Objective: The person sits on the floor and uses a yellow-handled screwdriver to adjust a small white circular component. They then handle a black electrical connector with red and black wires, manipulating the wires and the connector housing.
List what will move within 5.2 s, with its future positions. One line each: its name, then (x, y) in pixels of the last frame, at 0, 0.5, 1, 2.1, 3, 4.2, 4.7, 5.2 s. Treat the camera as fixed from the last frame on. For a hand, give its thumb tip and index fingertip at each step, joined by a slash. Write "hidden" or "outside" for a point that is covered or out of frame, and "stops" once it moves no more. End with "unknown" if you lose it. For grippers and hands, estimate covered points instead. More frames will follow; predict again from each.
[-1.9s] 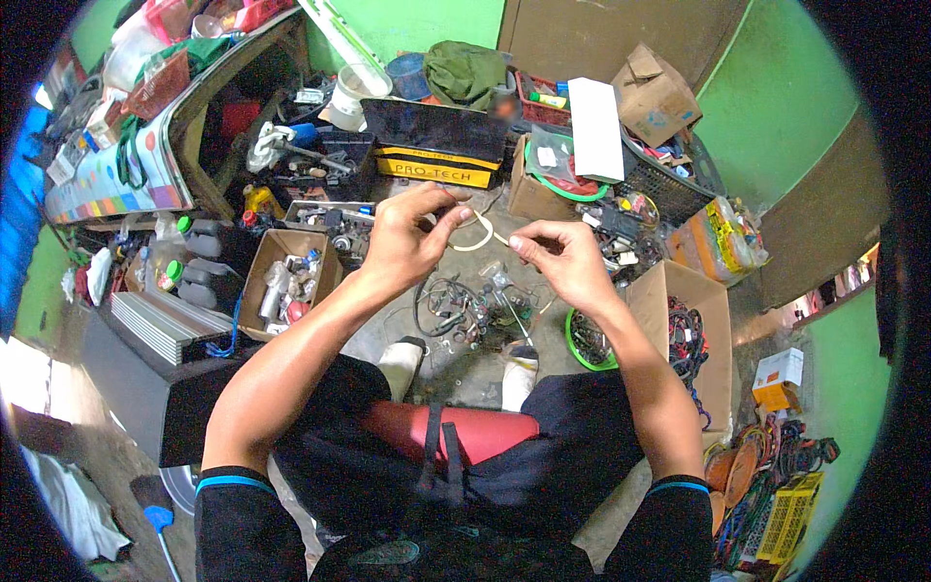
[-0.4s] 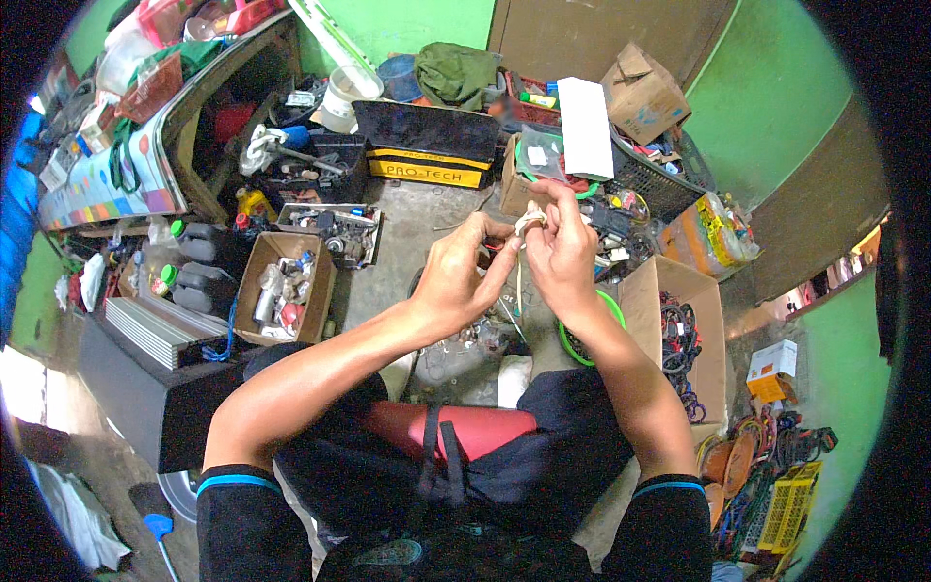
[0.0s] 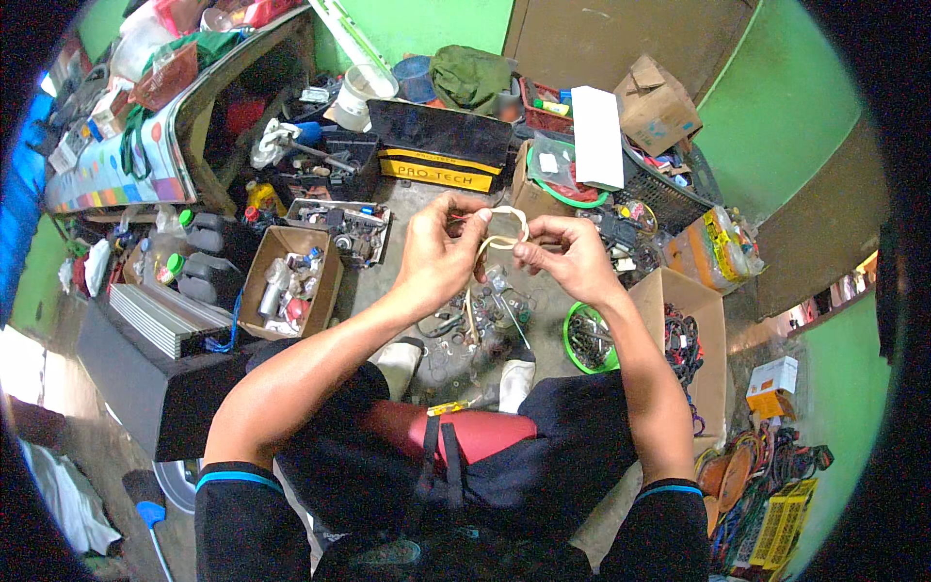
white cable with yellow tester probe and clip: (502, 233) (507, 229) (503, 234) (497, 233) (478, 236) (505, 250) (513, 267) (522, 269)
left hand: (487, 216)/(486, 216) (470, 214)/(471, 209) (463, 229)/(462, 227) (468, 251)/(479, 234) (457, 243)/(462, 238) (498, 232)/(510, 240) (501, 271)/(505, 263) (516, 272)/(529, 254)
right hand: (513, 249)/(515, 247) (572, 240)/(577, 240) (588, 224)/(606, 226) (610, 199)/(601, 209) (577, 244)/(573, 237) (505, 265)/(515, 260) (510, 268)/(516, 255) (532, 258)/(519, 243)

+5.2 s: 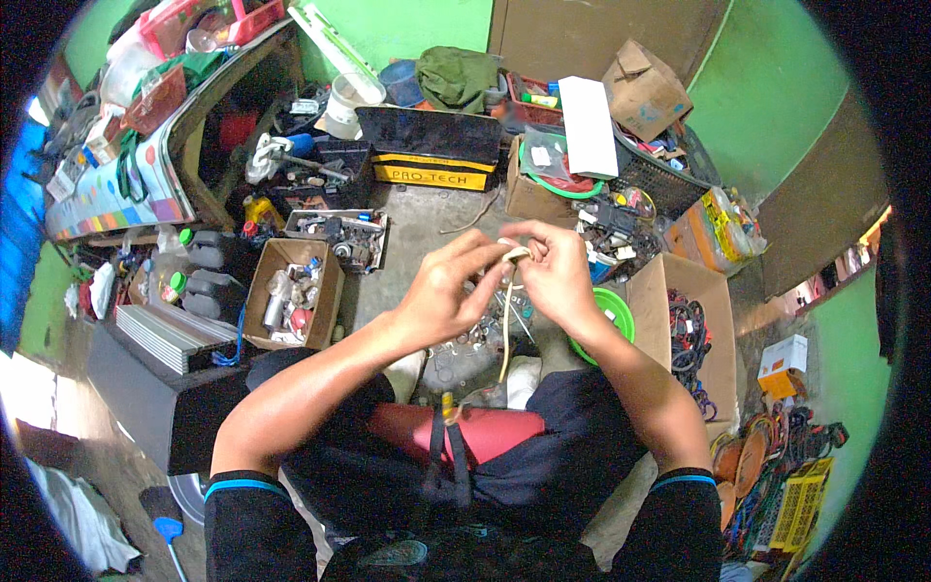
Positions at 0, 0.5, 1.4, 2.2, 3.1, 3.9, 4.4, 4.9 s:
white cable with yellow tester probe and clip: (514, 266) (494, 274) (502, 246) (505, 238) (512, 256) (481, 233) (492, 229) (493, 242)
left hand: (505, 269)/(518, 251) (478, 257)/(482, 258) (473, 238)/(479, 254) (475, 245)/(482, 251) (486, 266)/(486, 268) (467, 248)/(478, 227) (481, 241)/(485, 241) (484, 250)/(491, 232)
right hand: (524, 255)/(510, 241) (527, 285)/(530, 271) (611, 182)/(611, 194) (528, 240)/(538, 240) (505, 261)/(498, 265) (545, 232)/(535, 224) (524, 233)/(520, 240) (499, 256)/(500, 239)

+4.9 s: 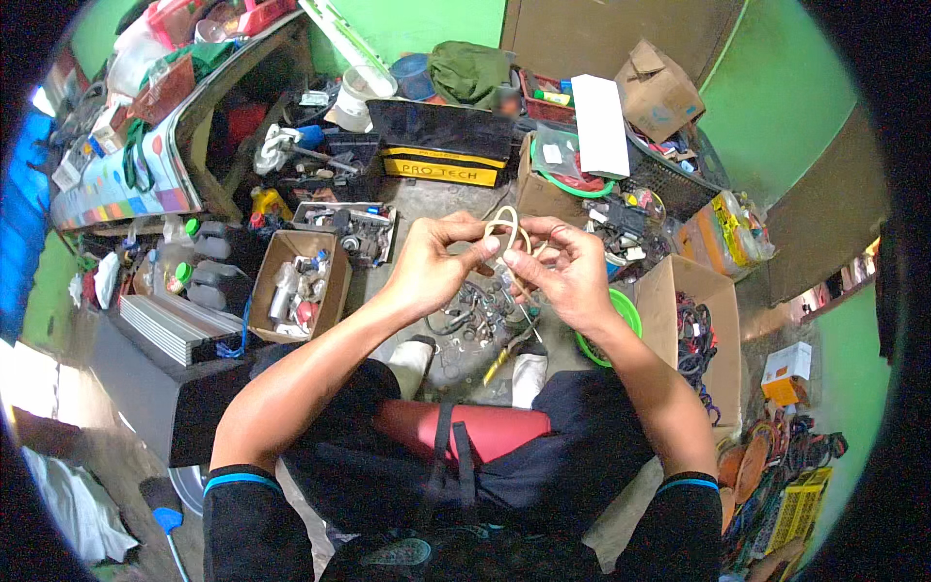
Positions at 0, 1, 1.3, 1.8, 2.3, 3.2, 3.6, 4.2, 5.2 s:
white cable with yellow tester probe and clip: (505, 237) (507, 247) (491, 251) (517, 255) (512, 250) (506, 245) (496, 244) (500, 260) (493, 234)
left hand: (495, 245)/(502, 227) (481, 244)/(490, 240) (457, 246)/(465, 241) (494, 259)/(504, 249) (488, 247)/(493, 239) (489, 251)/(473, 252) (483, 230)/(475, 249) (493, 232)/(488, 262) (479, 215)/(484, 225)
right hand: (511, 251)/(512, 234) (564, 249)/(576, 257) (579, 232)/(593, 239) (558, 232)/(567, 238) (527, 247)/(538, 244) (607, 196)/(610, 197) (584, 218)/(582, 219) (530, 252)/(527, 247) (499, 252)/(512, 228)

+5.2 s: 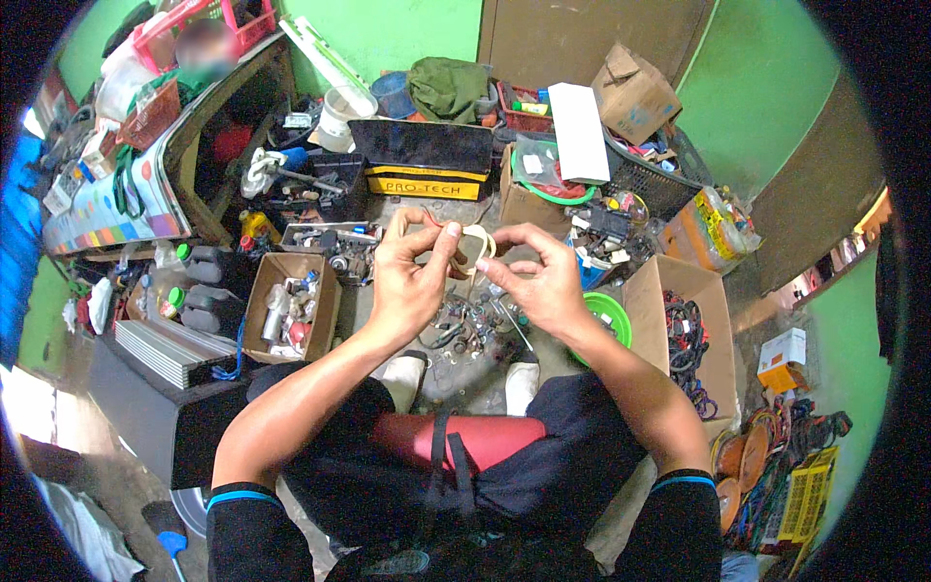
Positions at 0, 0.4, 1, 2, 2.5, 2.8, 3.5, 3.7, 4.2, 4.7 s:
white cable with yellow tester probe and clip: (474, 249) (504, 261) (478, 271) (479, 263) (470, 271) (476, 271) (479, 260) (483, 260) (493, 260) (505, 263)
left hand: (460, 231)/(466, 240) (489, 263)/(494, 259) (465, 248)/(473, 241) (459, 250)/(468, 248) (457, 244)/(457, 240) (464, 257)/(457, 255) (461, 235)/(475, 248) (466, 241)/(485, 253) (478, 263)/(484, 267) (481, 273)/(497, 246)
right hand: (482, 265)/(493, 241) (505, 258)/(512, 244) (504, 288)/(503, 280) (536, 247)/(537, 234) (525, 292)/(508, 272) (514, 284)/(511, 287) (486, 286)/(484, 280) (490, 278)/(494, 272) (497, 271)/(502, 255) (506, 268)/(504, 262)

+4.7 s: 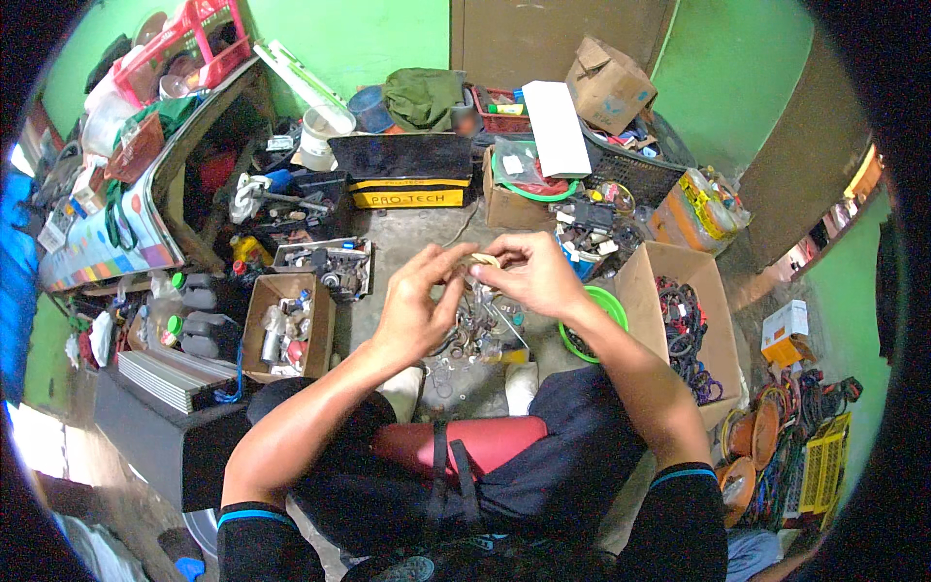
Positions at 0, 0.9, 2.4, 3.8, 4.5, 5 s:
white cable with yellow tester probe and clip: (483, 263) (473, 274) (457, 261) (437, 265) (447, 266) (467, 273)
left hand: (459, 276)/(472, 247) (458, 268)/(464, 256) (452, 262)/(443, 263) (443, 255)/(437, 245) (450, 259)/(445, 244) (473, 272)/(467, 255)
right hand: (485, 269)/(483, 263) (513, 251)/(533, 234) (492, 266)/(493, 258) (465, 291)/(458, 273) (471, 278)/(470, 256) (467, 275)/(467, 261)

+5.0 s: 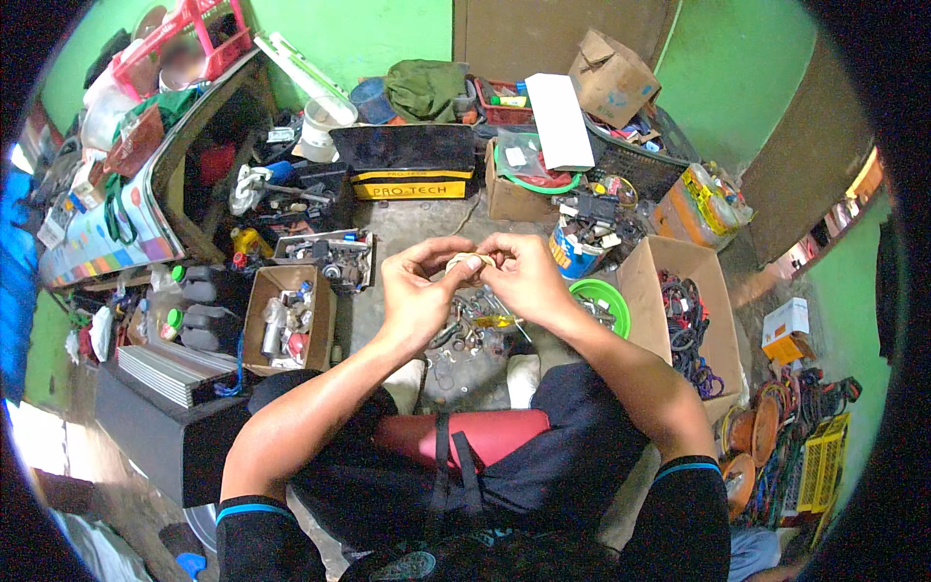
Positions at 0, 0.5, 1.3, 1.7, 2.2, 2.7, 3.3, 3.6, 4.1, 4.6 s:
white cable with yellow tester probe and clip: (468, 265) (471, 274) (457, 265) (471, 281) (462, 257) (460, 249) (483, 254) (484, 265) (476, 273) (493, 265)
left hand: (474, 263)/(469, 246) (460, 261)/(461, 240) (445, 245)/(445, 230) (468, 270)/(471, 255) (449, 245)/(450, 234) (455, 239)/(458, 231) (465, 245)/(477, 237) (474, 251)/(484, 248) (464, 254)/(470, 251) (479, 273)/(482, 257)
right hand: (468, 267)/(468, 253) (506, 266)/(492, 273) (494, 254)/(506, 235) (487, 268)/(496, 265) (528, 224)/(517, 218) (499, 258)/(503, 259) (489, 247)/(502, 225) (478, 257)/(479, 250) (508, 249)/(506, 244) (519, 218)/(516, 224)

